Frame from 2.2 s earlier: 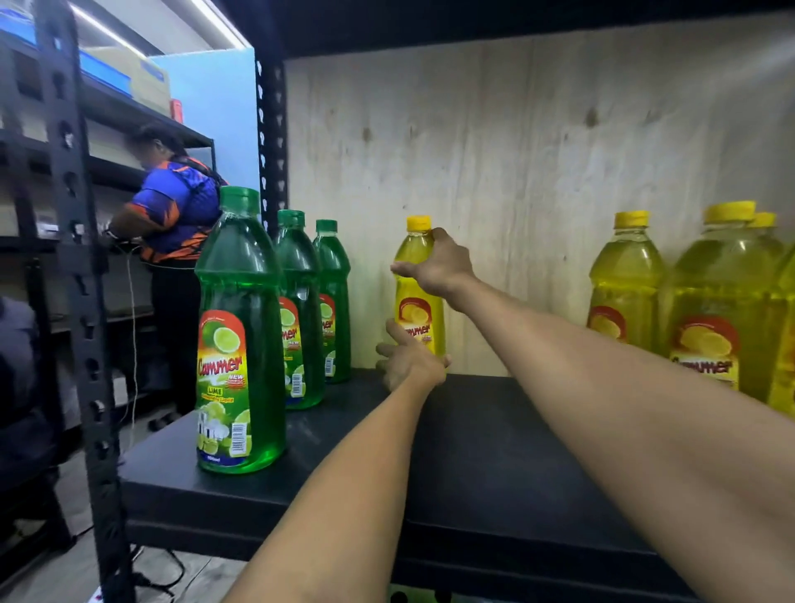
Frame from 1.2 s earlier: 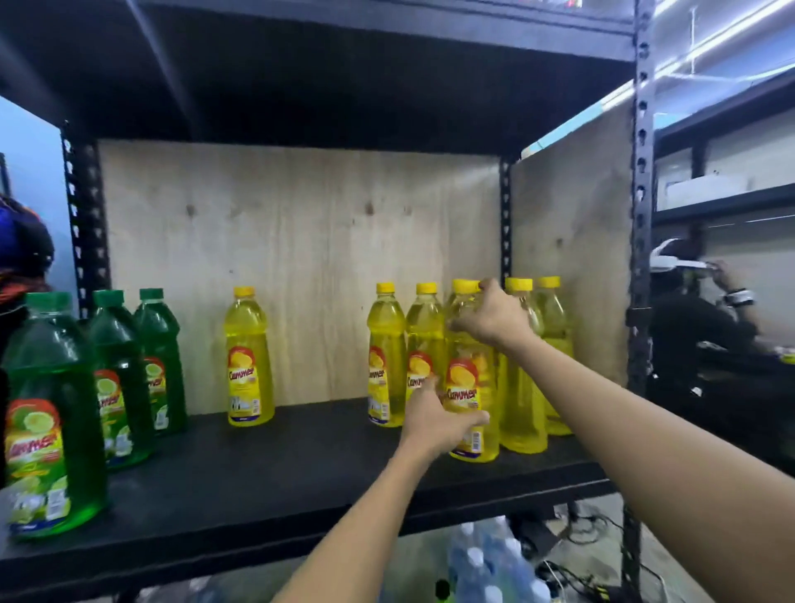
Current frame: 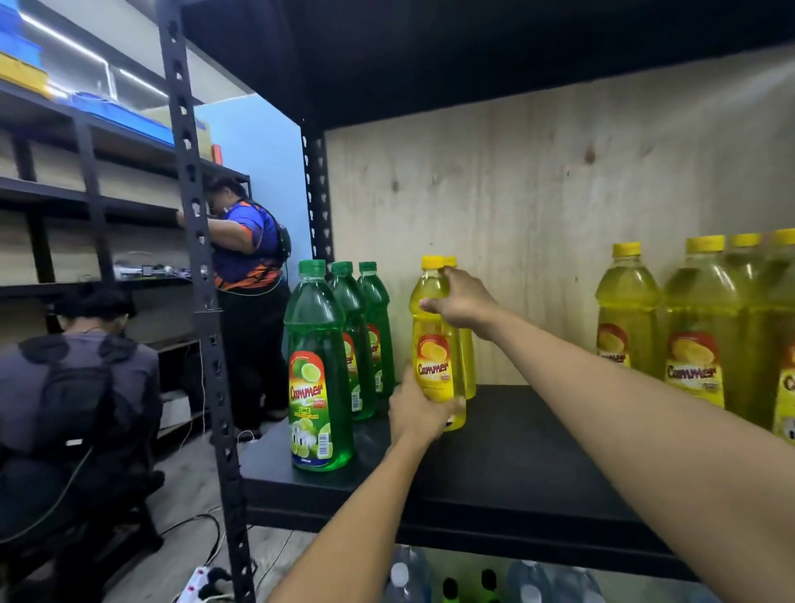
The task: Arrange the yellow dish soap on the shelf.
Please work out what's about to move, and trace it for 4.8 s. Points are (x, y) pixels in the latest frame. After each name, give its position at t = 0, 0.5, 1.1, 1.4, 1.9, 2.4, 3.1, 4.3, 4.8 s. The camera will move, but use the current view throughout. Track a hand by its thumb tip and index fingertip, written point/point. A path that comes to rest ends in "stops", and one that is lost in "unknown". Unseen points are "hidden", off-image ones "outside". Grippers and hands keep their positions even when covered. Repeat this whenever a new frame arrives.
yellow dish soap bottle: (437, 344) (443, 344) (463, 344) stops
yellow dish soap bottle: outside outside outside outside outside (467, 369) (439, 371) stops
yellow dish soap bottle: (701, 338) (701, 338) (701, 338) (701, 338) (701, 338) (701, 338) (701, 338) (663, 357) (550, 333)
left hand: (468, 401)/(417, 360) (468, 423)/(413, 375) outside/(764, 385) outside outside/(783, 381) (474, 420)/(448, 376) (443, 418)/(432, 376) (698, 417)/(627, 389) (563, 373)/(517, 357)
right hand: (417, 301)/(433, 280) (433, 315)/(440, 288) outside outside (794, 341)/(791, 261) (414, 304)/(459, 279) (391, 309)/(451, 279) (618, 346)/(637, 276) (525, 315)/(535, 270)

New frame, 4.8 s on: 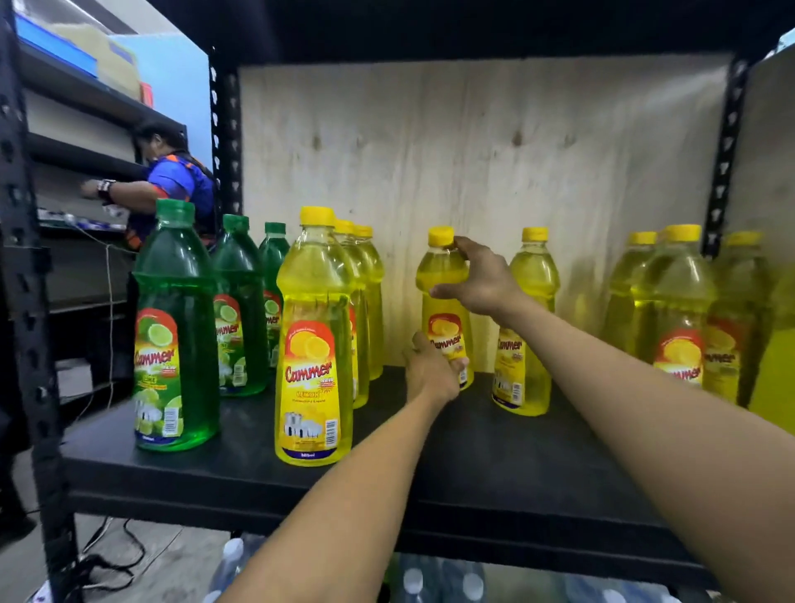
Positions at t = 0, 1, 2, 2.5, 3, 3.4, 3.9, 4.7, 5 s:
yellow dish soap bottle: (443, 310) (462, 307) stops
yellow dish soap bottle: (527, 323) (529, 323) (458, 324) (468, 324) stops
yellow dish soap bottle: (674, 326) (674, 326) (674, 326) (674, 326) (647, 344) (494, 356) (462, 353) stops
left hand: (464, 356)/(423, 338) (538, 387)/(494, 335) (481, 396)/(420, 365) (619, 392)/(587, 339) (671, 430)/(600, 379) (510, 433)/(464, 383) (474, 430)/(430, 377) (623, 456)/(636, 402) (661, 414)/(623, 387)
right hand: (428, 291)/(446, 246) (499, 289)/(541, 270) (456, 308)/(459, 273) (655, 262)/(716, 222) (617, 289)/(667, 253) (459, 276)/(507, 257) (416, 273)/(477, 248) (596, 318)/(620, 304) (659, 296)/(696, 276)

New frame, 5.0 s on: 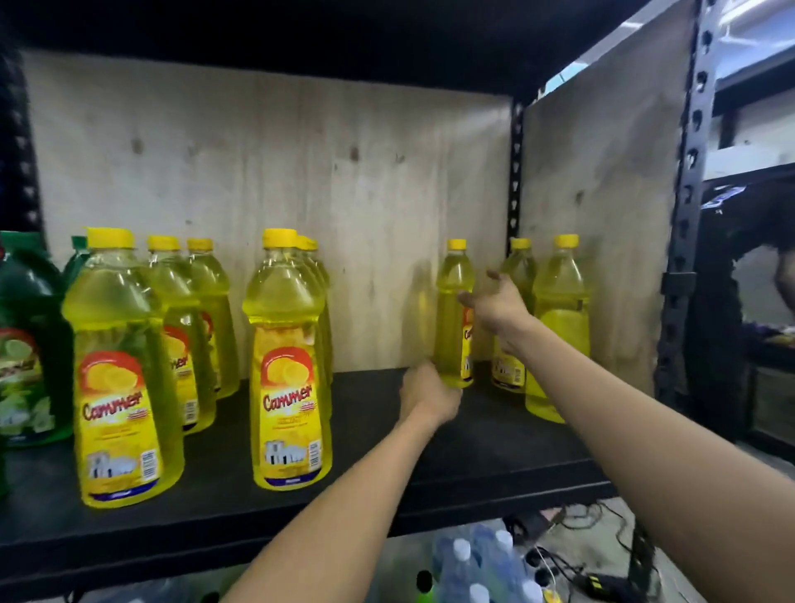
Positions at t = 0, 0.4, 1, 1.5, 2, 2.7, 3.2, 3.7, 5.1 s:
yellow dish soap bottle: (456, 313) (455, 312) (396, 306) (392, 306) (396, 313) (396, 313) (396, 313) hidden hidden
yellow dish soap bottle: (560, 328) (560, 328) (560, 328) (560, 328) (560, 328) (535, 330) (442, 323) (402, 326) (413, 318)
yellow dish soap bottle: (517, 316) (517, 316) (517, 316) (517, 316) (517, 316) (517, 316) (517, 316) (517, 316) (515, 334)
left hand: (464, 387)/(442, 369) (473, 368)/(434, 343) (414, 365)/(369, 339) (404, 367)/(360, 339) (438, 336)/(399, 293) (548, 390)/(500, 341) (478, 360)/(399, 349) (430, 380)/(370, 354) (549, 407)/(492, 373)
right hand: (458, 294)/(485, 275) (441, 304)/(465, 269) (377, 298)/(418, 283) (373, 297)/(418, 289) (470, 293)/(494, 263) (548, 291)/(529, 258) (423, 298)/(441, 258) (394, 295)/(393, 264) (509, 314)/(508, 303)

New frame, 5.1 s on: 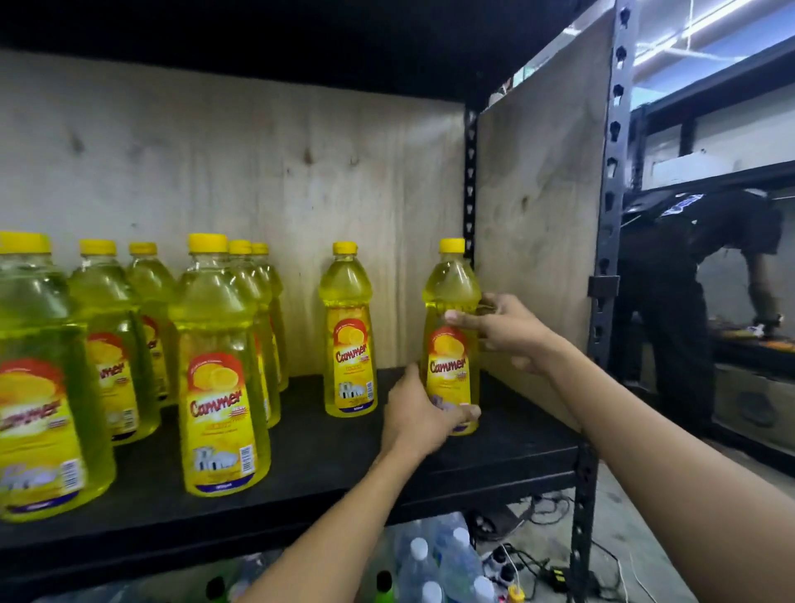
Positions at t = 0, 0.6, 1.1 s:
yellow dish soap bottle: (451, 338) (363, 353) (353, 353)
left hand: (485, 410)/(434, 377) (404, 429)/(332, 397) (391, 427)/(316, 391)
right hand: (447, 318)/(449, 307) (356, 332)/(360, 319) (350, 331)/(353, 319)

